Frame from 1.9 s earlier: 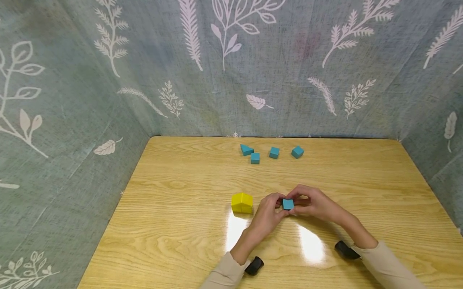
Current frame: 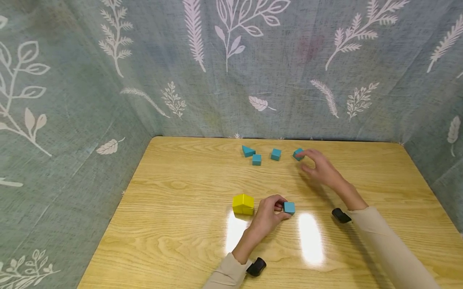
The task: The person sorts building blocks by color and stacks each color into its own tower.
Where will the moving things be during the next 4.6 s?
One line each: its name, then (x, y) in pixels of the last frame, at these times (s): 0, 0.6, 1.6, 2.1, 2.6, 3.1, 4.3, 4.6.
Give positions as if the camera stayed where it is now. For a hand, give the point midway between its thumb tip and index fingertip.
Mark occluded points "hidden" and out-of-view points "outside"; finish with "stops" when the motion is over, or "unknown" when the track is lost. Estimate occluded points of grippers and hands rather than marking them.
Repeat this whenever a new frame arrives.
teal cube block: (298, 154) (298, 155) (304, 166) (304, 177) (304, 188) (302, 202) (300, 209) (300, 209)
right hand: (294, 162) (292, 157) (298, 166) (299, 177) (300, 190) (299, 205) (294, 200) (292, 185)

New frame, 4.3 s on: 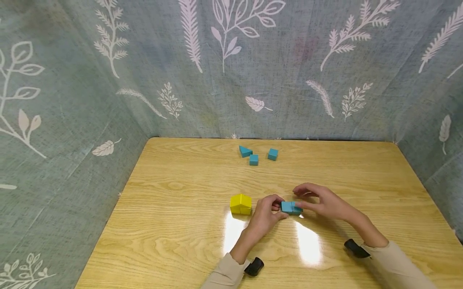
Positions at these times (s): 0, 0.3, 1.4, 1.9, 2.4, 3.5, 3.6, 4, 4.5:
teal cube block: (273, 154) (273, 154) (273, 154) (273, 155) (276, 160) (291, 176) (292, 177) (294, 185) (291, 196)
right hand: (291, 199) (289, 184) (273, 154) (267, 156) (270, 162) (287, 178) (288, 180) (291, 187) (288, 200)

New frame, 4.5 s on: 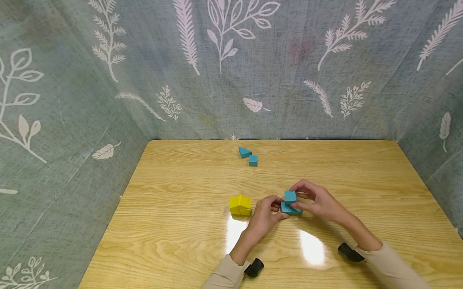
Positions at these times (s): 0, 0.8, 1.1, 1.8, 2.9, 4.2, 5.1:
teal cube block: (252, 161) (252, 161) (252, 161) (252, 161) (252, 161) (255, 162) (272, 169)
right hand: (287, 200) (284, 207) (284, 207) (283, 201) (265, 163) (248, 165) (266, 171)

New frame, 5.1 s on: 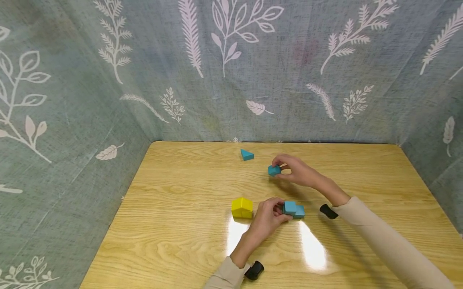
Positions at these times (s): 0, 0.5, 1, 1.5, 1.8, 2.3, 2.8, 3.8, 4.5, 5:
teal cube block: (274, 171) (283, 177) (293, 186) (301, 197) (303, 203) (301, 208) stops
right hand: (268, 173) (279, 181) (290, 189) (297, 199) (298, 206) (296, 210) (295, 211) (293, 211) (293, 207) (289, 184)

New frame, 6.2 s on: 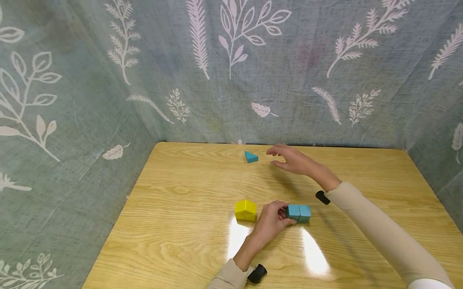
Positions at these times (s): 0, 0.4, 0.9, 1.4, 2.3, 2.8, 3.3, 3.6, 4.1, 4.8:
teal triangular block: (251, 157) (251, 157) (250, 158) (257, 162) (268, 163) (277, 168) (285, 175) (288, 180) (297, 192) (300, 207)
right hand: (264, 160) (252, 159) (244, 162) (250, 166) (261, 168) (270, 169) (279, 177) (284, 181) (294, 192) (296, 206)

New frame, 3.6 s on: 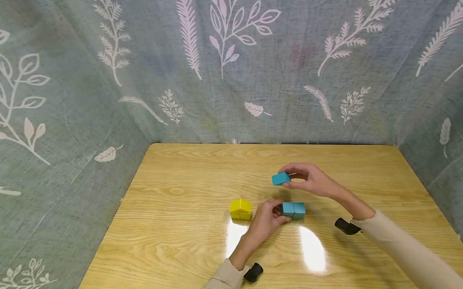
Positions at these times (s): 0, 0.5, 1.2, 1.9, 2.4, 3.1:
teal triangular block: (281, 178) (290, 190) (293, 204) stops
right hand: (278, 180) (287, 190) (290, 204) stops

